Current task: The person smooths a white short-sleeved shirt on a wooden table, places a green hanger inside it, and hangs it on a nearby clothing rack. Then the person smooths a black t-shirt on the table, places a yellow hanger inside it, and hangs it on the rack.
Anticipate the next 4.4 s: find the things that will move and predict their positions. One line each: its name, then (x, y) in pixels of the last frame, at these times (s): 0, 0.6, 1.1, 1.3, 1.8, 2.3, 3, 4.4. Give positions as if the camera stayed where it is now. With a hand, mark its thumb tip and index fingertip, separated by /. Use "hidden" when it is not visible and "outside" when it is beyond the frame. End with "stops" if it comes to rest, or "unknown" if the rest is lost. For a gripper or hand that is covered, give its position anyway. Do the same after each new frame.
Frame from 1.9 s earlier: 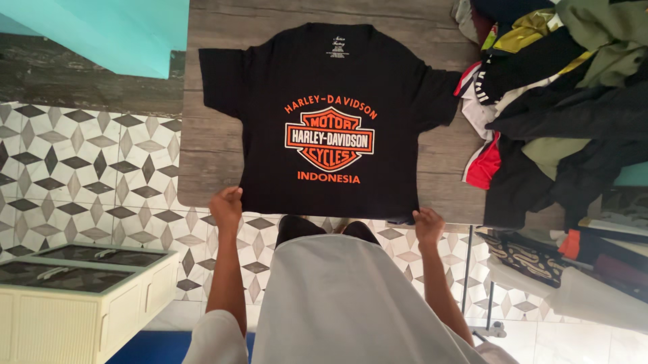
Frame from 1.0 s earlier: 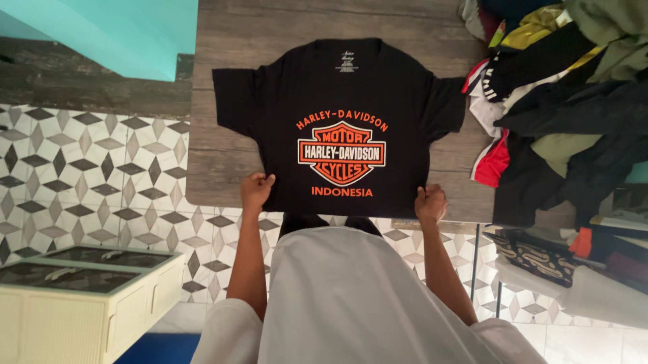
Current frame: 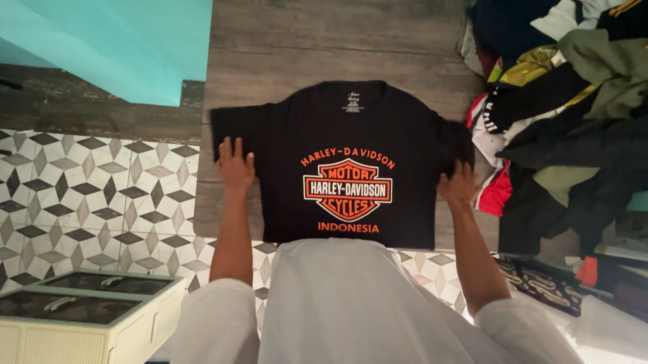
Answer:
black Harley-Davidson t-shirt: (348, 167) (355, 158) (333, 174) stops
left hand: (251, 152)/(238, 139) (278, 125)/(265, 112) (306, 124)/(294, 105) (304, 139)/(294, 119) (295, 225)/(293, 203) (314, 221)/(314, 199) (456, 259)/(459, 252) outside
right hand: (442, 173)/(458, 161) (446, 142)/(462, 129) (397, 130)/(406, 115) (388, 155)/(397, 139) (376, 245)/(391, 228) (401, 256)/(419, 245) (483, 303)/(505, 301) outside

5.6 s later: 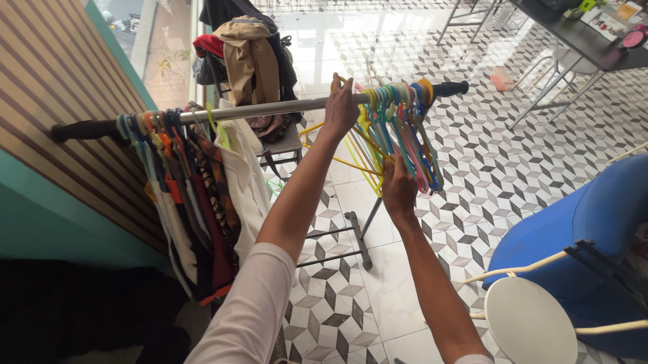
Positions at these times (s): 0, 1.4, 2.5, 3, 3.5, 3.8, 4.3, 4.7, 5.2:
yellow plastic hanger: (344, 140) (260, 298) outside outside outside outside outside outside outside
left hand: (354, 98)/(351, 79) (242, 278)/(255, 268) outside outside outside outside outside outside outside
right hand: (389, 161)/(391, 158) (240, 353)/(260, 304) outside outside outside outside outside outside outside

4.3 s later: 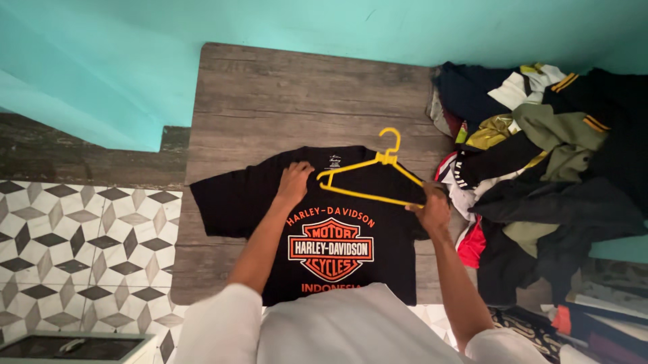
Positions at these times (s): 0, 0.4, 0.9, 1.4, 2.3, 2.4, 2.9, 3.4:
black Harley-Davidson t-shirt: (331, 222) (338, 217) (344, 215) (348, 215) (339, 213) stops
yellow plastic hanger: (380, 179) (385, 151) (380, 134) (356, 145) (323, 154) (323, 153) (321, 145) (314, 145)
left hand: (303, 181)/(312, 170) (309, 159)/(311, 156) (308, 146)/(310, 145) (315, 142)/(314, 143) (350, 168)/(361, 139) (350, 161)/(360, 138) (349, 157)/(361, 134) (348, 151)/(353, 135)
right hand: (406, 208)/(423, 184) (416, 175)/(430, 150) (413, 154)/(423, 126) (393, 153)/(394, 124) (364, 173)/(364, 143) (370, 172)/(364, 143) (380, 156)/(377, 148) (388, 144)/(383, 142)

